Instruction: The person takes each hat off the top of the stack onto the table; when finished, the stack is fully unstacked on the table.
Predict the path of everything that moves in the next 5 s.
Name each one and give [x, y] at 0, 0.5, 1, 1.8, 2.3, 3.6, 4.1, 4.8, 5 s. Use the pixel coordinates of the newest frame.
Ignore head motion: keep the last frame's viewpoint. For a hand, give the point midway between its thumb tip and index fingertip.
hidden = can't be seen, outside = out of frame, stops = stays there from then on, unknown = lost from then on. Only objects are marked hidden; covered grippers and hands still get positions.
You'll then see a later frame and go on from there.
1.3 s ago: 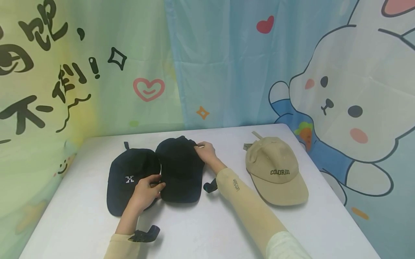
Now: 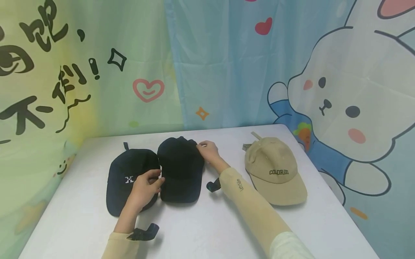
left hand: [170, 174] [175, 166] [187, 157] [210, 153] [227, 161] [254, 178] [259, 181] stops
right hand: [204, 145] [205, 142] [211, 134] [260, 120] [288, 128] [292, 146] stops

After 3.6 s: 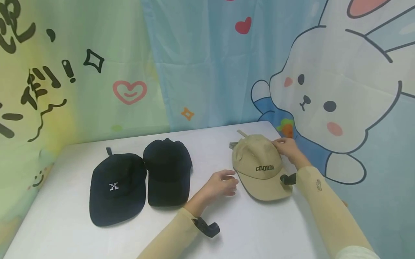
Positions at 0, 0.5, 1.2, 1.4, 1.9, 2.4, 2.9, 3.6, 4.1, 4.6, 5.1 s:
beige cap with COLORADO lettering: [261, 167] [261, 167] [261, 166] [260, 166] [259, 164] [259, 163] [261, 162] [260, 160] [259, 155] [251, 151] [234, 146]
left hand: [241, 175] [246, 178] [249, 177] [249, 177] [249, 174] [249, 174] [250, 172] [249, 170] [247, 167] [241, 162] [226, 156]
right hand: [276, 142] [276, 144] [276, 144] [277, 144] [277, 145] [277, 144] [278, 142] [280, 140] [281, 136] [274, 129] [259, 122]

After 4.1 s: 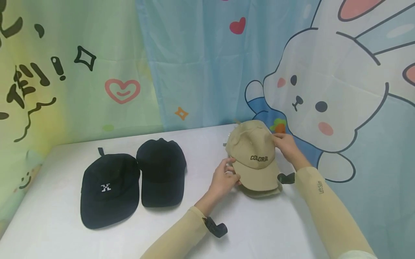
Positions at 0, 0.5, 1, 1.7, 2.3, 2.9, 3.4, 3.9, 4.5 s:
beige cap with COLORADO lettering: [253, 155] [247, 150] [231, 144] [210, 145] [200, 150] [204, 154] [207, 157] stops
left hand: [242, 166] [235, 161] [221, 156] [198, 156] [189, 161] [192, 165] [195, 167] stops
right hand: [274, 136] [268, 129] [253, 122] [231, 122] [220, 127] [224, 132] [227, 135] [226, 137] [227, 139]

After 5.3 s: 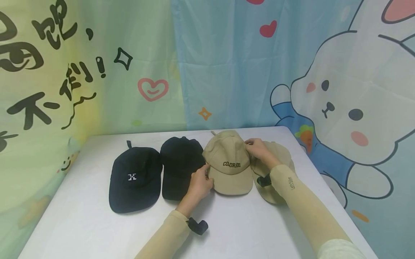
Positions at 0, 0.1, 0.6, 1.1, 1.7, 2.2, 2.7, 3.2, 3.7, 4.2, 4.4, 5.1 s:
left hand: [215, 170] [215, 171] [215, 171] [216, 170] [215, 168] [223, 160] [239, 155] [257, 159] [264, 177] [264, 189] [265, 191] [269, 192]
right hand: [249, 144] [249, 144] [248, 144] [249, 144] [249, 141] [252, 134] [269, 125] [294, 130] [296, 141] [290, 146] stops

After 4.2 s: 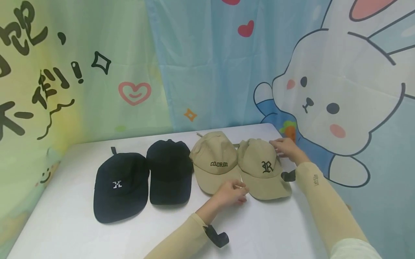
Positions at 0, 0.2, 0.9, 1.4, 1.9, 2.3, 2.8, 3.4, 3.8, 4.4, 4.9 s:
beige cap with letter R: [263, 169] [263, 169] [263, 169] [263, 169] [263, 168] [264, 168] [264, 168] [264, 158] [265, 153] [271, 148] [271, 153]
left hand: [251, 186] [252, 188] [256, 189] [257, 188] [259, 188] [256, 186] [255, 183] [255, 174] [257, 168] [262, 162] [262, 166]
right hand: [275, 142] [274, 143] [273, 145] [273, 145] [275, 145] [276, 145] [276, 145] [277, 136] [280, 131] [286, 126] [284, 132]

